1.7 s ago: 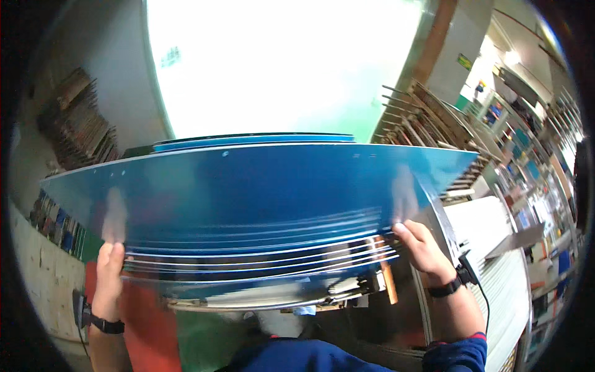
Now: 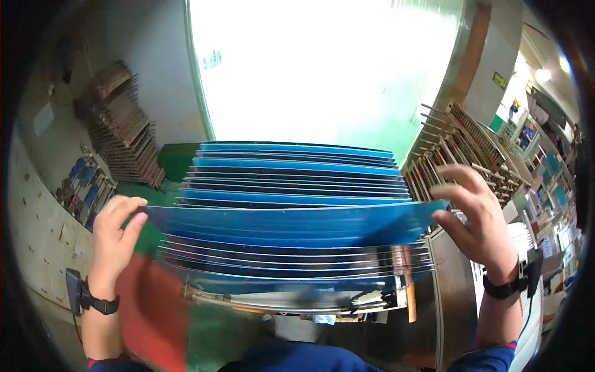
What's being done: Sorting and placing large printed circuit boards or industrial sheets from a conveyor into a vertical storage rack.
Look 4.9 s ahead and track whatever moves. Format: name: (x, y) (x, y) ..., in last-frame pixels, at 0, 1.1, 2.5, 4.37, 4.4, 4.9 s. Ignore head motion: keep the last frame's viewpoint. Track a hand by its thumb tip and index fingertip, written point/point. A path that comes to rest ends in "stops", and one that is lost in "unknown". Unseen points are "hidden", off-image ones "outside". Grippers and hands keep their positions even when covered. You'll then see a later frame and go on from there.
dark copper-edged circuit panel: hidden (548, 269) (469, 128) (277, 198) (268, 194) (257, 177)
right hand: (439, 218)/(444, 196) (347, 250)/(342, 206) (555, 242)/(564, 217) (218, 243)/(203, 224) (202, 250)/(187, 229) (192, 237)/(181, 228)

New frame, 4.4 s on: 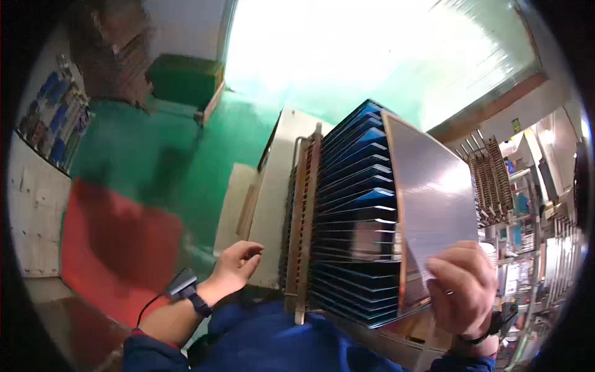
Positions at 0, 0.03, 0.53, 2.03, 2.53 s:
dark copper-edged circuit panel: (435, 209) (435, 207) (433, 186) (430, 217) (430, 217)
left hand: (254, 256)/(256, 246) (257, 259)/(259, 250) (279, 272)/(283, 251) (284, 219)/(294, 223) (284, 205)/(293, 216)
right hand: (437, 275)/(439, 260) (419, 284)/(418, 267) (401, 270)/(398, 263) (422, 299)/(422, 293) (418, 304)/(419, 296)

